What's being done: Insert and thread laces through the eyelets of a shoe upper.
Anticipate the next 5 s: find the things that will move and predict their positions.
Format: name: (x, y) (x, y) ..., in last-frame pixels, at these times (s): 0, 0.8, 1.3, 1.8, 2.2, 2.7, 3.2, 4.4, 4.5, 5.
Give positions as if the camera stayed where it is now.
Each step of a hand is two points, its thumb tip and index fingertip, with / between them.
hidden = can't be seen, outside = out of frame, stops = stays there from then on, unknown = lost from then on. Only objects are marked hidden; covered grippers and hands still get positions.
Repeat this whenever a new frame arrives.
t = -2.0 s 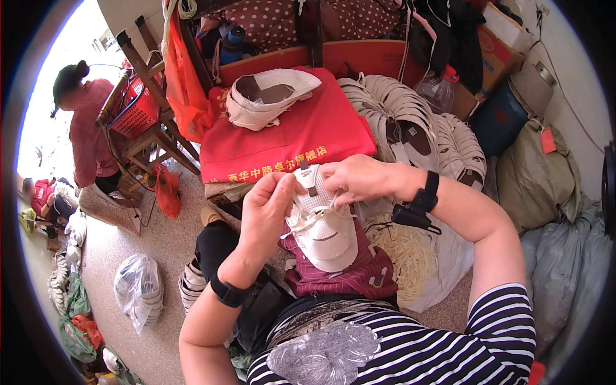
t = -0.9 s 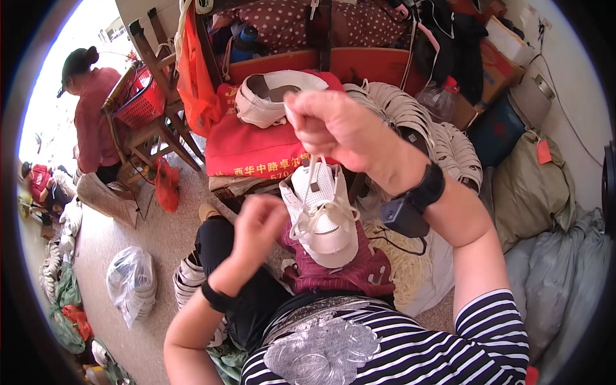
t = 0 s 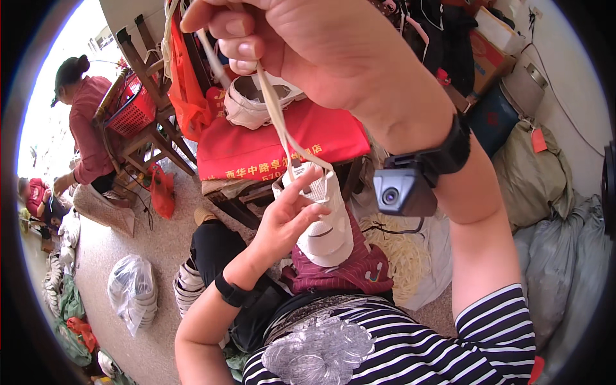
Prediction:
cream flat shoelace: (287, 142) (313, 191) (307, 204) stops
left hand: (317, 205)/(316, 174) (190, 165)/(197, 156) (274, 214)/(267, 198) (292, 218)/(284, 213) (288, 210)/(284, 207) (296, 222)/(289, 208) (305, 218)/(302, 215) (288, 234)/(297, 241) (273, 223)/(286, 228) (241, 235)/(248, 249)
right hand: outside/(213, 7) (386, 53)/(377, 67) (331, 206)/(328, 200) (330, 202)/(326, 193) (331, 201)/(332, 195) (323, 189)/(322, 180) (317, 189)/(318, 182) (338, 182)/(339, 174) (340, 182)/(340, 174) (353, 168)/(348, 161)

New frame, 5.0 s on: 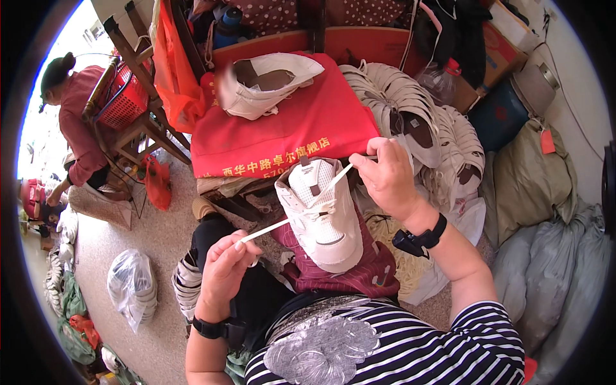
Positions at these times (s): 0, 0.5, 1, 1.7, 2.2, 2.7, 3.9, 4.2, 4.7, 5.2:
cream flat shoelace: (317, 205) (314, 204) (315, 204) (317, 206) (316, 206) (319, 207) (300, 212) stops
left hand: (241, 241)/(249, 256) (170, 205)/(176, 202) (115, 223)/(122, 214) (284, 206)/(290, 209) (289, 205)/(288, 216) (288, 210)/(290, 196) (256, 206)/(258, 194) (260, 218)/(263, 209) (273, 221)/(275, 213) (278, 225)/(281, 218)
right hand: (364, 165)/(358, 158) (385, 124)/(372, 118) (462, 157)/(458, 153) (343, 197)/(344, 206) (339, 193)/(346, 191) (346, 189)/(332, 176) (325, 186)/(322, 183) (318, 186)/(313, 173) (305, 191)/(296, 180) (316, 183)/(309, 173)

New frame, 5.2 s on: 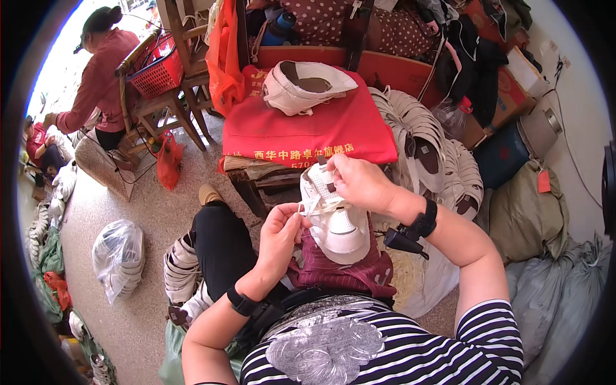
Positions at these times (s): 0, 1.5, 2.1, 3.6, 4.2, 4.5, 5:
white sneaker upper: (336, 216) (346, 203) (342, 206) (339, 216) stops
cream flat shoelace: (321, 206) (346, 201) (333, 199) (335, 198) (344, 195) (334, 197) (338, 198)
left hand: (298, 212)/(302, 207) (318, 201)/(316, 199) (318, 201)/(317, 198) (318, 191)/(318, 186) (319, 193)/(316, 188) (272, 180)/(270, 175) (305, 204)/(308, 191)
right hand: (339, 181)/(334, 171) (315, 275)/(315, 269) (341, 220)/(343, 214) (343, 189)/(344, 182) (380, 147)/(381, 149) (422, 141)/(422, 145) (373, 166)/(368, 161)

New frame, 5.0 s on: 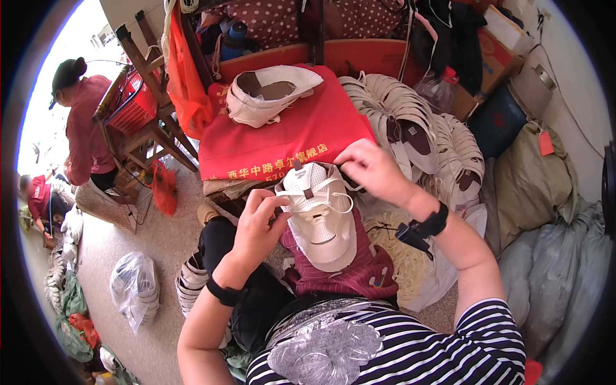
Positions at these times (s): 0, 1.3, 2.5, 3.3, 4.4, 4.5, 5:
left hand: (285, 216)/(285, 203) (289, 209)/(289, 207) (260, 197)/(258, 194) (261, 228)/(263, 223) (300, 204)/(291, 200) (303, 204)/(295, 202) (220, 189)/(226, 208)
right hand: (349, 164)/(343, 160) (318, 186)/(320, 183) (333, 192)/(337, 186) (321, 199)/(324, 190) (321, 193)/(316, 185) (319, 197)/(318, 189) (318, 184)/(326, 188)

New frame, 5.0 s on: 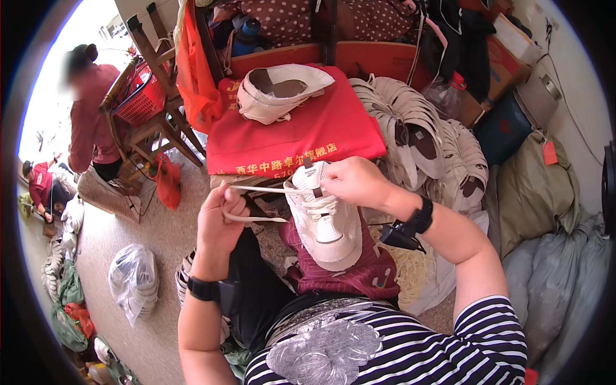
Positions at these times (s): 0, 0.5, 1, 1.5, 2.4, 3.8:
left hand: (228, 184)/(233, 202) (161, 204)/(163, 195) (181, 197)/(186, 189) (290, 203)/(292, 208) (291, 206)/(292, 192) (316, 165)/(327, 166)
right hand: (326, 183)/(333, 187) (379, 186)/(378, 185) (434, 161)/(431, 158) (354, 182)/(350, 182) (350, 193)/(352, 196) (309, 136)/(310, 146)

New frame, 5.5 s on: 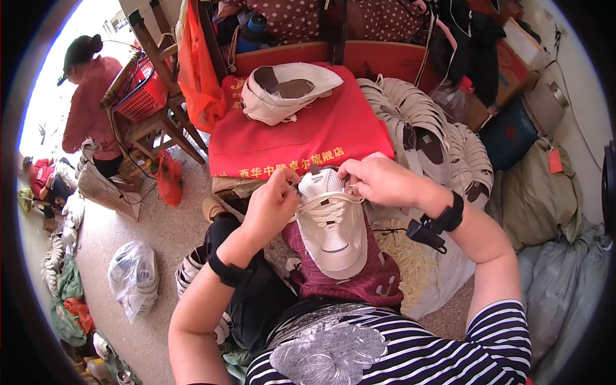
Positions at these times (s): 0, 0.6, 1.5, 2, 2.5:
white sneaker upper: (330, 224) (331, 224) (332, 221) (354, 213) (342, 190)
cream flat shoelace: (325, 205) (328, 204) (326, 202) (358, 196) (328, 192)
left hand: (291, 196)/(290, 183) (296, 198)/(300, 193) (235, 189)/(237, 188) (212, 284)/(214, 287) (250, 307)/(251, 306)
right hand: (356, 183)/(345, 173) (349, 186)/(348, 183) (328, 165)/(332, 157) (377, 170)/(362, 171) (372, 126)/(348, 125)

